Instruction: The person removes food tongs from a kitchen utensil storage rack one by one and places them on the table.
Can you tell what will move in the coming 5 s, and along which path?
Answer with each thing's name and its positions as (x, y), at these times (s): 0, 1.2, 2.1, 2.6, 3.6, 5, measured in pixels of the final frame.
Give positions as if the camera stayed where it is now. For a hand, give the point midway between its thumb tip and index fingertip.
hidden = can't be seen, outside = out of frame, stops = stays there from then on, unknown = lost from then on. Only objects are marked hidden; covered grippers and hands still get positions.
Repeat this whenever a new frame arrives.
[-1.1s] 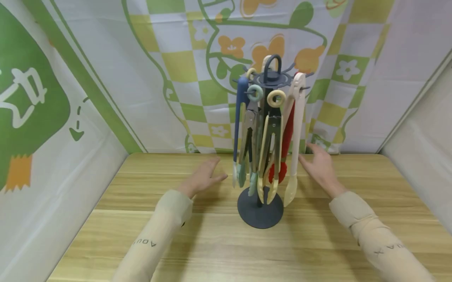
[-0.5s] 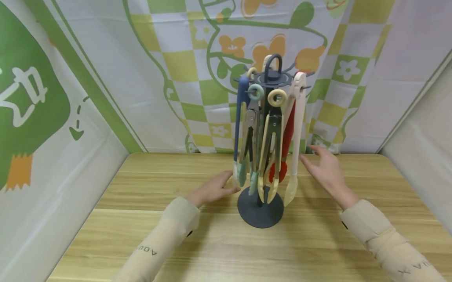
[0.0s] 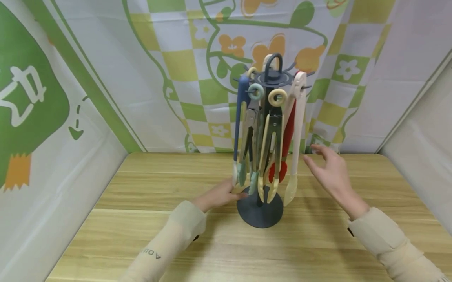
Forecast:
left hand: (242, 181) (249, 189) (256, 193) (257, 192) (256, 191) (256, 195)
right hand: (299, 150) (304, 148) (291, 152) (287, 156) (284, 160) (288, 156)

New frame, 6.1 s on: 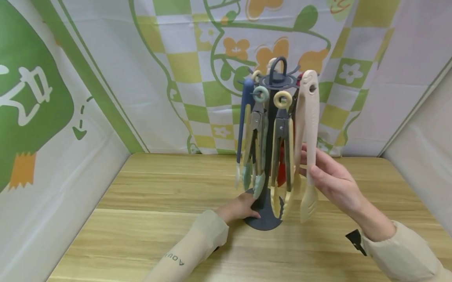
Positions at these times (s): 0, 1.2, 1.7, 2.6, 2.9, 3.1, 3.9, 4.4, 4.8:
cream plastic tongs: (311, 144) (339, 139) (337, 147) (338, 163) (339, 170) (339, 176) (336, 190) (334, 198) (332, 201)
right hand: (298, 155) (323, 154) (327, 152) (331, 160) (331, 166) (330, 169) (328, 184) (324, 189) (322, 195)

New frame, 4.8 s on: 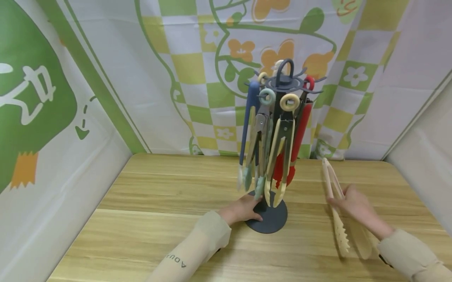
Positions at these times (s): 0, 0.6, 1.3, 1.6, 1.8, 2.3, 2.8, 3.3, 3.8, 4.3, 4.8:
cream plastic tongs: (336, 205) (334, 211) (332, 214) stops
right hand: (326, 198) (324, 204) (321, 209) (321, 210) (320, 210) (320, 207) (316, 190) (303, 180) (296, 173) (294, 165) (291, 159)

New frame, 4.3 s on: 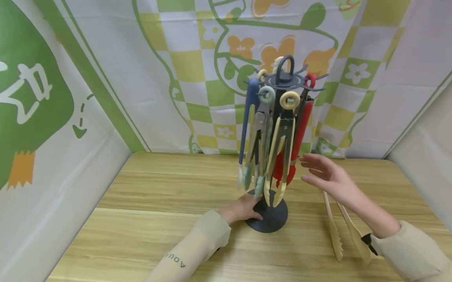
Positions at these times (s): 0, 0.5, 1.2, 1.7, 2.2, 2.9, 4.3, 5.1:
red silicone and steel tongs: (300, 133) (300, 133) (300, 133) (300, 134) (302, 134) (306, 133) (320, 128) (327, 134)
right hand: (294, 164) (291, 159) (283, 157) (279, 158) (282, 157) (287, 155) (300, 151) (314, 153)

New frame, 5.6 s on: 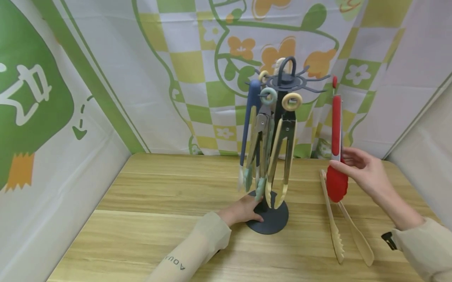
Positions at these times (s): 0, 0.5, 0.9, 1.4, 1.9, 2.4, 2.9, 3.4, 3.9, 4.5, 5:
red silicone and steel tongs: (337, 139) (346, 145) (354, 151) (360, 160) (365, 172) (370, 185) (371, 200) (370, 207) (365, 212) (363, 213) (361, 215)
right hand: (329, 156) (339, 161) (347, 165) (353, 172) (358, 180) (364, 191) (365, 203) (364, 211) (359, 215) (356, 218) (354, 220)

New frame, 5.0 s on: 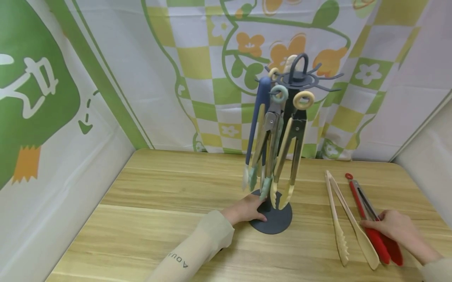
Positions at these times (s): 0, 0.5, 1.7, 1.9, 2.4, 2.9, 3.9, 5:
right hand: (359, 223) (360, 223) (358, 177) (351, 172) (341, 165) (330, 165) (295, 175) (272, 187)

